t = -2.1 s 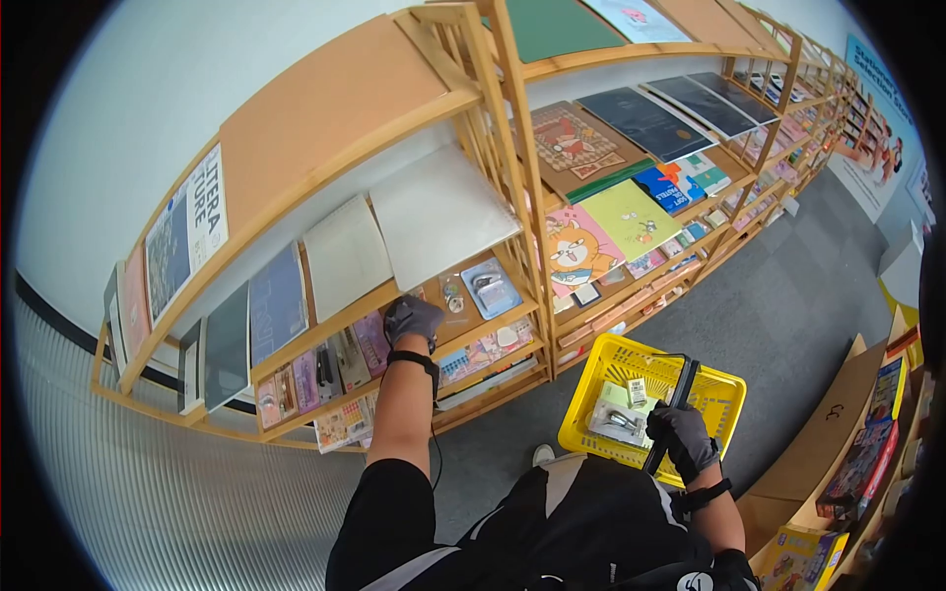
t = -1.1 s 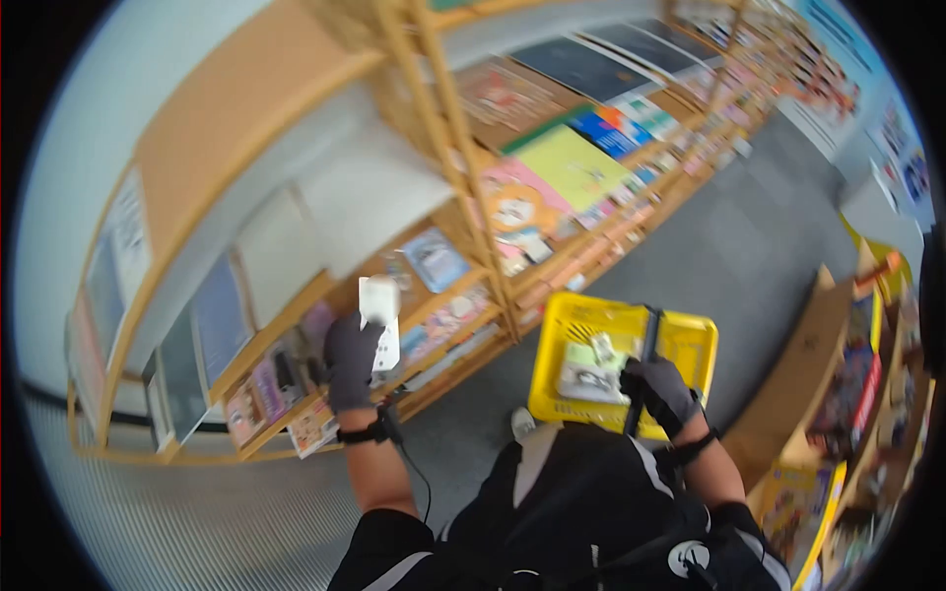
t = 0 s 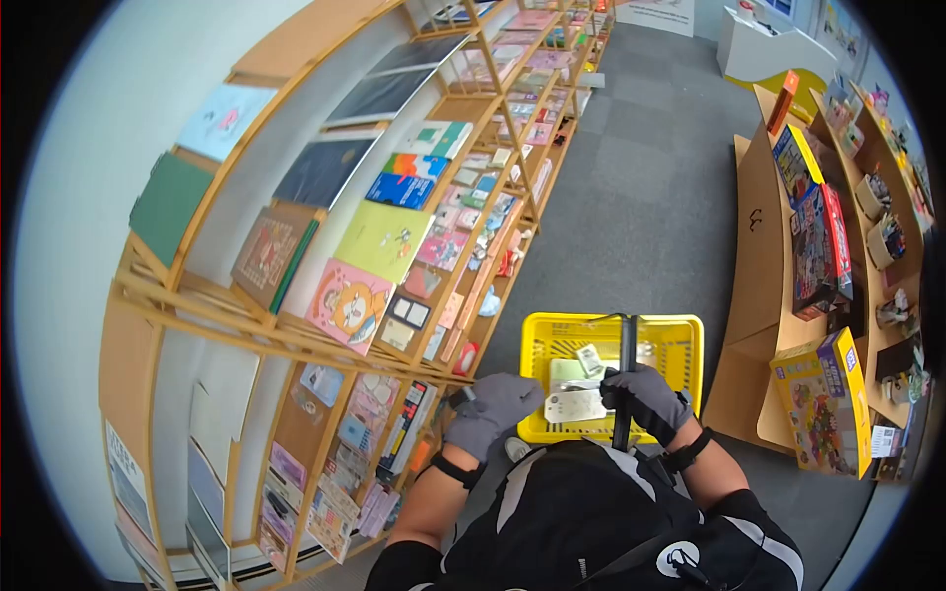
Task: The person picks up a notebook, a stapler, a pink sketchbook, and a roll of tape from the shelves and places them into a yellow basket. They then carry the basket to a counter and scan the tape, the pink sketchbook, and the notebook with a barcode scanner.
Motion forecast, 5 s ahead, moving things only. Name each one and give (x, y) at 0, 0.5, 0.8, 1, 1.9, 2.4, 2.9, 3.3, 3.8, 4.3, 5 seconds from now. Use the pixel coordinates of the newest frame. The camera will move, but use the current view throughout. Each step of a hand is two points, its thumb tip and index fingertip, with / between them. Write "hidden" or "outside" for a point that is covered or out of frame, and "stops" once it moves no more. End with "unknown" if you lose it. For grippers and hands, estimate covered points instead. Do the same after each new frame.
yellow shopping basket: (612, 375) (686, 350) (687, 295) (683, 234) (705, 123) (674, 77) (659, 49) (646, 35) (640, 18) (624, 15) (623, 18)
white carded stationery pack: (575, 405) (657, 366) (658, 312) (653, 245) (688, 131) (663, 85) (654, 56) (647, 41) (640, 22) (626, 19) (625, 21)
left hand: (539, 394)/(529, 393) (477, 470)/(468, 474) (508, 396)/(500, 409) (534, 290)/(530, 305) (579, 143)/(570, 151) (581, 94)/(575, 99) (574, 29)/(571, 30) (544, 17)/(530, 23) (533, 15)/(523, 25) (510, 28)/(498, 37) (530, 8)/(522, 13)
right hand: (607, 380)/(605, 381) (686, 345)/(680, 353) (702, 281)/(700, 288) (708, 228)/(706, 233) (708, 118)/(706, 122) (686, 72)/(685, 74) (667, 47)/(670, 49) (653, 32)/(654, 34) (640, 19)/(641, 19) (626, 13)/(627, 15) (624, 17)/(623, 19)

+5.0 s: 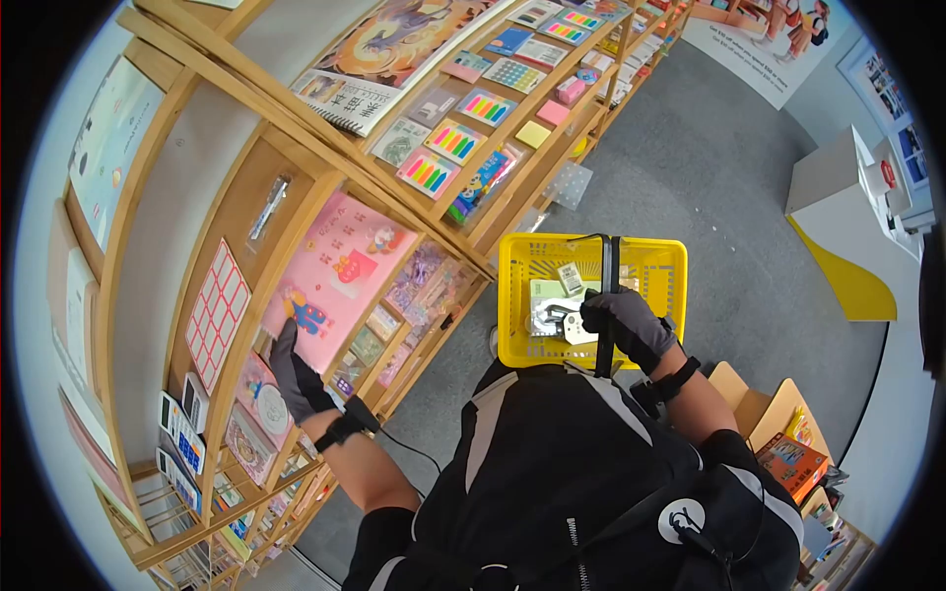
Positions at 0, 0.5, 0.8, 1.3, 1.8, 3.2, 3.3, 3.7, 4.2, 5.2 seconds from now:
yellow shopping basket: (591, 301) (600, 308) (628, 313) (736, 316) (771, 262) (820, 148) (815, 141) (792, 95) (781, 93) (809, 136)
white carded stationery pack: (579, 328) (591, 338) (617, 341) hidden hidden hidden hidden hidden hidden hidden
pink spiral sketchbook: (337, 278) (399, 376) (545, 318) (657, 305) (738, 260) (775, 173) (774, 167) (756, 158) (770, 99) (801, 144)
left hand: (290, 321)/(286, 308) (356, 441)/(337, 419) (513, 378)/(504, 366) (635, 311)/(631, 301) (742, 248)/(730, 248) (770, 159)/(758, 156) (769, 152)/(756, 148) (737, 134)/(726, 125) (764, 93)/(759, 93) (733, 85)/(727, 88)
right hand: (593, 302)/(587, 309) (604, 303)/(596, 313) (634, 308)/(629, 318) (724, 311)/(716, 316) (771, 264)/(765, 265) (812, 142)/(808, 142) (807, 136)/(804, 135) (795, 101)/(792, 101) (781, 93)/(779, 94) (803, 129)/(802, 131)

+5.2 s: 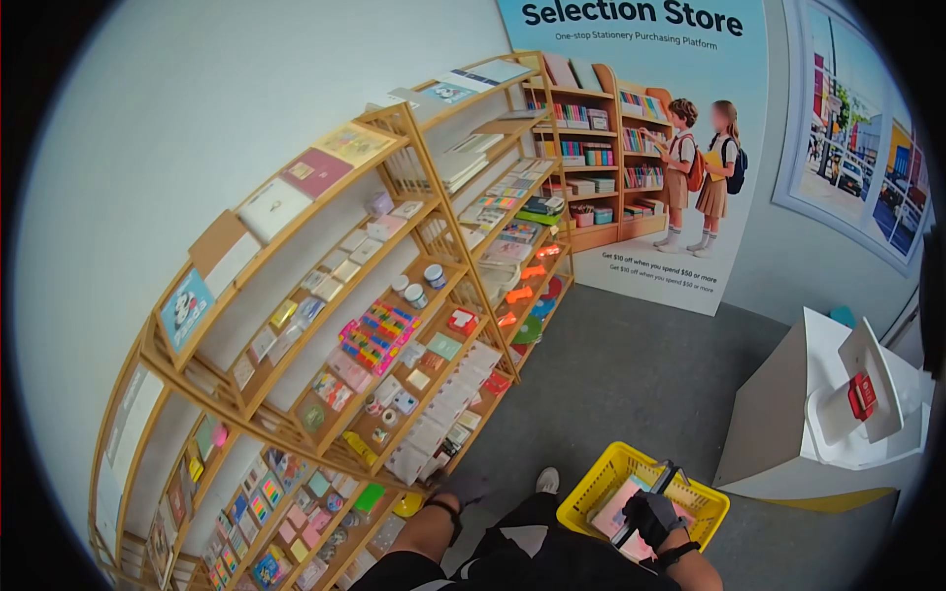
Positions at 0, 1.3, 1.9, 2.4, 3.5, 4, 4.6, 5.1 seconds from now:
yellow shopping basket: (645, 508) (588, 281) (587, 306) (572, 350) (479, 577) outside outside outside
pink spiral sketchbook: (633, 517) (584, 277) (583, 300) (567, 344) (461, 573) (382, 590) outside outside
left hand: (487, 491)/(482, 493) (607, 296)/(598, 302) (602, 311)/(590, 328) (577, 354)/(574, 350) (467, 566)/(474, 558) outside outside outside
right hand: (633, 501)/(629, 506) (587, 288)/(585, 299) (594, 318)/(588, 328) (599, 364)/(581, 371) (512, 563)/(511, 567) outside outside (327, 588)/(336, 585)

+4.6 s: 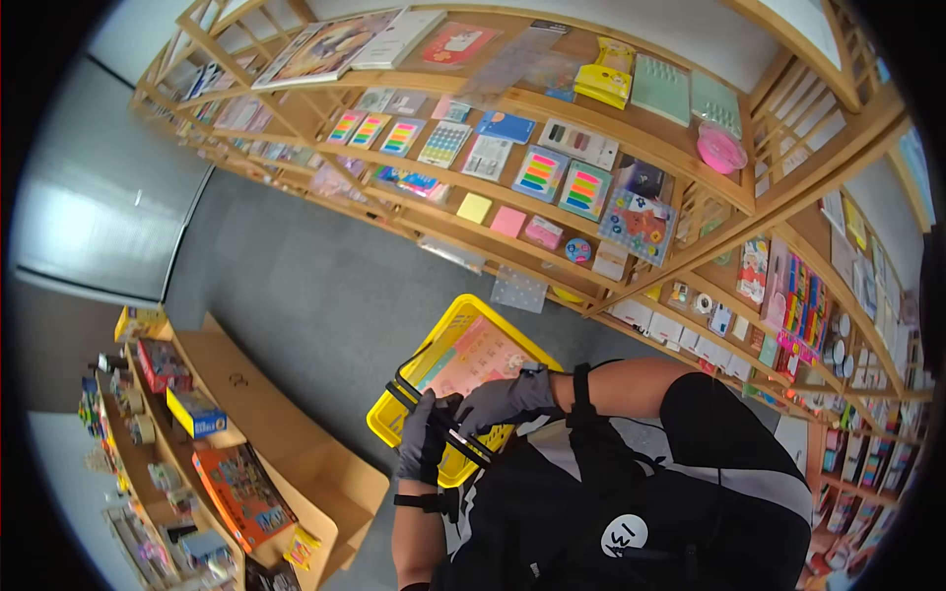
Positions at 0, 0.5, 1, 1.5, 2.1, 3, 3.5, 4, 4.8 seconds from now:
yellow shopping basket: (461, 384) (380, 356) (395, 360) (386, 366) (364, 379) (335, 525) (369, 570) (376, 588) outside
pink spiral sketchbook: (470, 368) (389, 342) (406, 347) (391, 351) (365, 360) (330, 524) (358, 557) (378, 582) outside
small pink packaged item: (542, 232) (542, 232) (542, 232) (539, 231) (401, 363) (371, 508) (364, 558) outside outside
left hand: (429, 393)/(450, 397) (382, 347)/(396, 359) (368, 357)/(384, 369) (360, 375)/(377, 383) (346, 372)/(371, 376) (314, 514)/(328, 504) (363, 582)/(369, 574) outside outside
right hand: (469, 435)/(465, 430) (469, 337)/(476, 336) (535, 262)/(551, 239) (544, 247)/(551, 224) (417, 362)/(417, 346) (353, 500)/(352, 490) (322, 525)/(324, 516) (333, 561)/(334, 553) outside

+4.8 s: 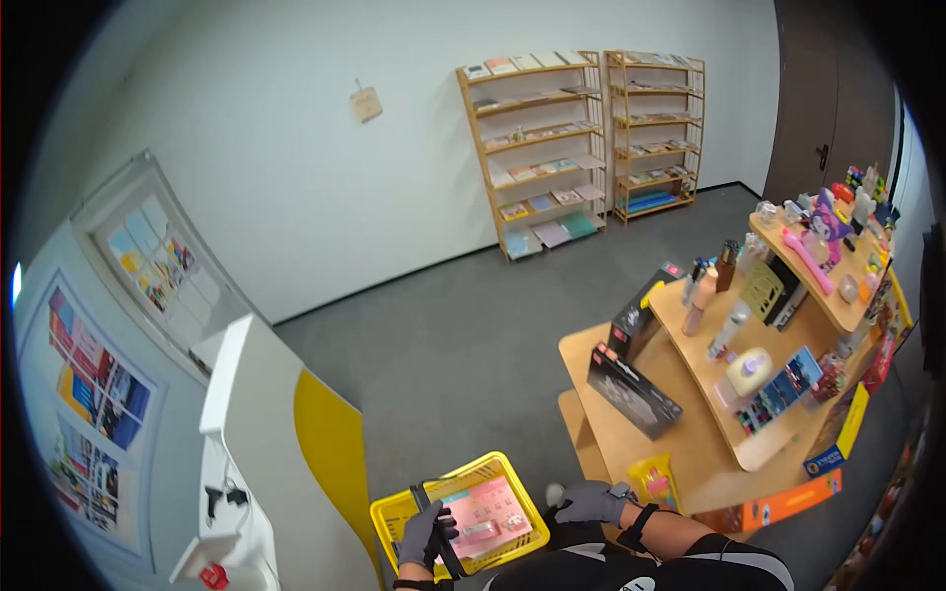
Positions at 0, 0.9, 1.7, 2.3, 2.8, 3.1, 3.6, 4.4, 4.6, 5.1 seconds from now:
yellow shopping basket: (460, 519) (417, 312) (467, 207) (489, 174) (490, 159) (495, 156) (494, 155) (488, 154) stops
pink spiral sketchbook: (482, 517) (429, 311) (477, 209) (496, 173) (497, 159) (500, 155) (500, 155) (495, 153) (495, 154) (489, 157)
small pink packaged item: (477, 532) (424, 315) (474, 207) (493, 171) (497, 155) (503, 151) (502, 151) (496, 149) (495, 151) hidden
green washi tape tube: hidden (520, 134) (520, 134) (520, 134) (520, 134) (518, 133) (520, 130) (504, 152) (501, 153) (500, 191)
left hand: (437, 503)/(445, 509) (409, 296)/(417, 306) (454, 196)/(459, 205) (478, 167)/(484, 176) (480, 154)/(485, 162) stops
right hand: (558, 518)/(564, 508) (499, 309)/(509, 309) (534, 217)/(544, 223) (529, 154)/(537, 156) (522, 131)/(529, 124) (515, 129)/(518, 125) (515, 121)/(516, 125) (497, 139)/(493, 145) (494, 141)/(491, 146) (500, 182)/(504, 185)

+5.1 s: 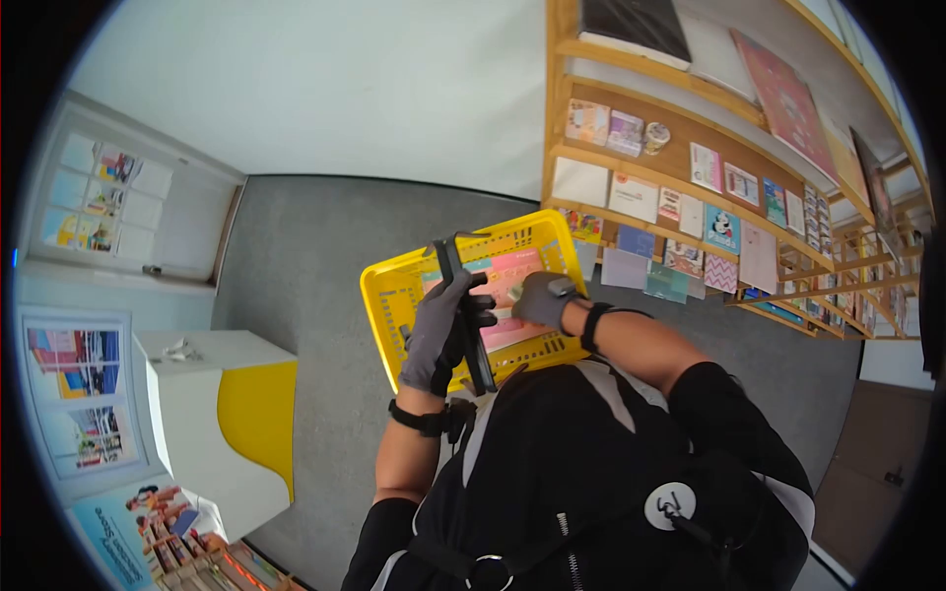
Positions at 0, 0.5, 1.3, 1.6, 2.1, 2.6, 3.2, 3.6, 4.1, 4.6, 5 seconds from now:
yellow shopping basket: (476, 304) (483, 295) (523, 344) (575, 377) (702, 417) (752, 455) (752, 476) (747, 518) (708, 557) (655, 551) (564, 540)
pink spiral sketchbook: (494, 300) (511, 295) (538, 358) (583, 394) (698, 431) (744, 466) (739, 486) (735, 523) (697, 557) (648, 545) (566, 522)
small pink packaged item: hidden hidden (528, 377) (575, 407) (686, 436) (738, 461) (736, 479) (732, 520) (698, 551) (656, 537) (574, 520)
green washi tape tube: (520, 295) (540, 316) (575, 352) (612, 390) (697, 439) (730, 479) (718, 496) (716, 531) (670, 563) (617, 538) (538, 504)
left hand: (459, 274)/(481, 282) (465, 270)/(487, 283) (519, 315)/(529, 328) (581, 341)/(581, 355) (728, 386)/(710, 395) (787, 436)/(764, 440) (783, 475)/(764, 472) (782, 520)/(764, 513) (732, 573)/(720, 560) (657, 581)/(651, 562) (543, 569)/(546, 549)
right hand: (513, 315)/(528, 308) (517, 321)/(536, 318) (580, 381)/(588, 374) (634, 423)/(633, 413) (688, 487)/(677, 482) (706, 513)/(691, 513) (680, 540)/(662, 537) (674, 569)/(660, 564) (607, 562)/(593, 550) (594, 498)/(578, 478) (515, 458)/(509, 436)

